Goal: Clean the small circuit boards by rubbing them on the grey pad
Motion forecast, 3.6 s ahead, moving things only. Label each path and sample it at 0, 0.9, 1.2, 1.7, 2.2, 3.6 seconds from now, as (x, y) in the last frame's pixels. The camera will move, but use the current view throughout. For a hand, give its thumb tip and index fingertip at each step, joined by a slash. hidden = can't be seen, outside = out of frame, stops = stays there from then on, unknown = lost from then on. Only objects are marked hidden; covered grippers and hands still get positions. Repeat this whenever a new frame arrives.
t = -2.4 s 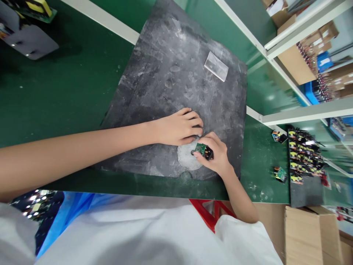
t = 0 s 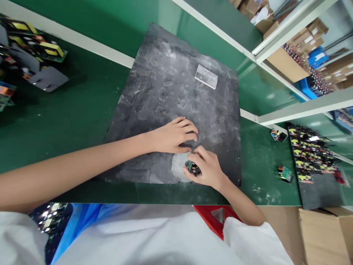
right hand: (186, 162)/(189, 158) (184, 167)/(187, 163) (183, 170)/(186, 163) (180, 173)/(185, 163) (182, 171)/(185, 162) (185, 169)/(186, 161)

